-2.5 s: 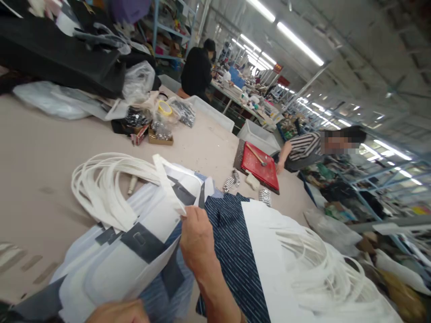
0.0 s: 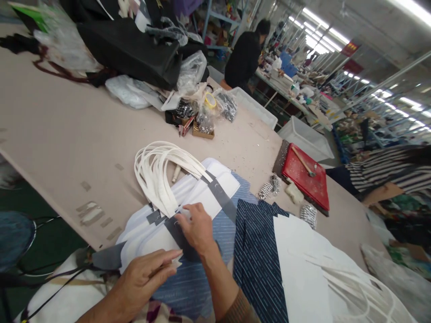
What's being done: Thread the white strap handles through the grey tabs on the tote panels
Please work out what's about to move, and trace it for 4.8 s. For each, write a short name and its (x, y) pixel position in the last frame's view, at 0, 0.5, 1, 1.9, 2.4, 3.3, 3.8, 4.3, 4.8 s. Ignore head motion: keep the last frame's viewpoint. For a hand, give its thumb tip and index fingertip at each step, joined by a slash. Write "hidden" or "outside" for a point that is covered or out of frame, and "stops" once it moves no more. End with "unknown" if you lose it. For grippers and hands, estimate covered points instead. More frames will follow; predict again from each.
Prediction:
white and blue tote panel with handle: (195, 224) (203, 238) (309, 321) (296, 284) (296, 284) (296, 284) (296, 284) hidden hidden
white and blue tote panel with handle: hidden hidden (200, 230) (200, 230) (200, 230) (202, 222) (224, 245) (307, 318) (300, 297)
thin strip of tape: (176, 261) (200, 294) outside (209, 284) (193, 262) (176, 264) (200, 301) outside outside
right hand: (180, 214)/(184, 209) (204, 224)/(206, 219) outside (218, 284)/(212, 288) (214, 212)/(211, 214) (174, 216)/(180, 208) (232, 226)/(228, 223) outside outside

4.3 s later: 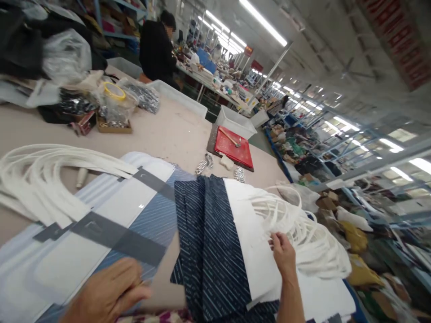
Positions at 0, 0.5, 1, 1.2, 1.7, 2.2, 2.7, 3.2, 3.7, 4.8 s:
white and blue tote panel with handle: (239, 240) (163, 195) stops
white and blue tote panel with handle: (118, 229) (118, 229) (118, 229) (118, 229) (118, 229) (118, 229) (118, 229) (118, 229) (118, 229) (129, 222)
thin strip of tape: (146, 287) (144, 287) (113, 263) (106, 264) (91, 252) (78, 248) (70, 250) (61, 262) (61, 255) (62, 267)
left hand: (149, 291)/(133, 299) (146, 293)/(129, 304) (102, 265)/(98, 284) (98, 262)/(93, 281) (87, 249)/(82, 266) (76, 247)/(72, 262) (64, 250)/(61, 264) (58, 260)/(53, 277) (59, 251)/(56, 267) (54, 272)/(64, 274)
right hand: (272, 235)/(272, 239) (154, 284)/(146, 283) (124, 262)/(117, 269) (130, 228)/(127, 234) (137, 205)/(136, 210) (138, 206)/(139, 210) (137, 208)/(151, 207) (135, 207)/(136, 212) (138, 208)/(138, 213) (68, 216)/(81, 210)

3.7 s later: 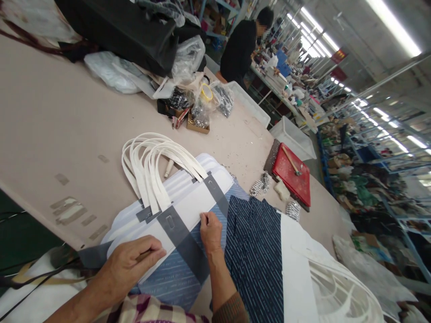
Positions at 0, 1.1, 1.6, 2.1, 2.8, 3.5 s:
white and blue tote panel with handle: (191, 230) (193, 223) (216, 245) (280, 284) stops
thin strip of tape: (164, 252) (165, 267) (195, 287) (228, 309) (207, 291) (170, 252)
left hand: (165, 250)/(159, 261) (161, 271)/(165, 274) unknown
right hand: (204, 214)/(202, 219) (161, 202)/(167, 199) (249, 225)/(245, 222) outside (215, 297)/(209, 298) (199, 222)/(196, 223)

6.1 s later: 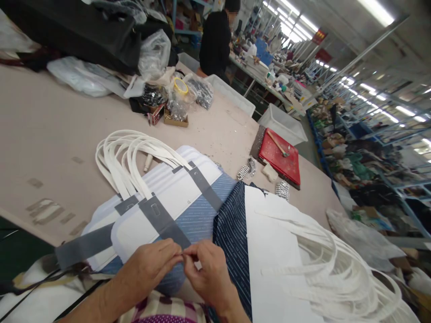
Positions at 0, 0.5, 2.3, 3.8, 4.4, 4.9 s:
white and blue tote panel with handle: (172, 217) (172, 217) (266, 265) (256, 241) stops
white and blue tote panel with handle: hidden hidden (170, 213) (170, 213) (175, 211) (181, 220)
thin strip of tape: (182, 254) (159, 231) hidden (155, 238) (142, 244) (164, 265)
left hand: (180, 255)/(176, 264) (158, 234)/(160, 239) unknown
right hand: (189, 256)/(182, 260) (190, 202)/(189, 204) (316, 281)/(314, 283) (185, 194)/(184, 196) (137, 194)/(147, 187) (181, 192)/(184, 173)

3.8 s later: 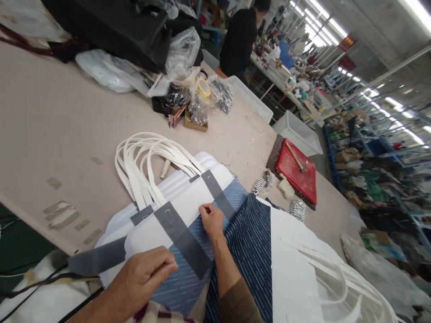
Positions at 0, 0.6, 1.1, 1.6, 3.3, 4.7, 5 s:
white and blue tote panel with handle: (187, 226) (190, 225) (202, 245) (288, 300) (273, 276) (273, 276) hidden
white and blue tote panel with handle: hidden hidden hidden (185, 236) (185, 236) (257, 282) (293, 299)
thin strip of tape: (175, 266) (163, 274) (187, 306) outside (170, 266) hidden outside
left hand: (175, 264)/(167, 277) (160, 277)/(158, 287) unknown
right hand: (202, 207)/(201, 209) (155, 205)/(165, 197) (207, 217)/(212, 194) outside/(340, 311) (205, 214)/(210, 211) (295, 261)/(292, 255) outside

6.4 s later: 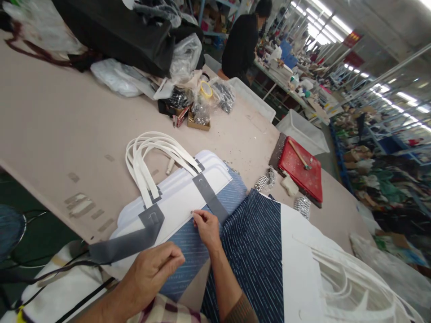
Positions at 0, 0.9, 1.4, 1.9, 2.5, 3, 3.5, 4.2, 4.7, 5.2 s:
white and blue tote panel with handle: (183, 224) (188, 218) (185, 230) (282, 289) (262, 265) (262, 265) (262, 265) (262, 265) (262, 265) hidden
white and blue tote panel with handle: hidden hidden hidden (180, 221) (180, 221) (180, 221) (180, 221) (186, 214) (204, 244) (280, 280)
thin strip of tape: (182, 259) hidden hidden hidden (206, 306) (183, 264) (168, 243) (161, 262) (194, 290) (229, 321)
left hand: (182, 256)/(179, 268) (163, 275)/(154, 291) unknown
right hand: (196, 214)/(193, 214) (145, 204)/(156, 197) (195, 199)/(190, 196) (352, 321)/(346, 319) (214, 314)/(207, 316) (200, 214)/(196, 216) (195, 205)/(198, 202) (146, 196)/(159, 189) (222, 192)/(226, 195) (340, 312)/(342, 311)

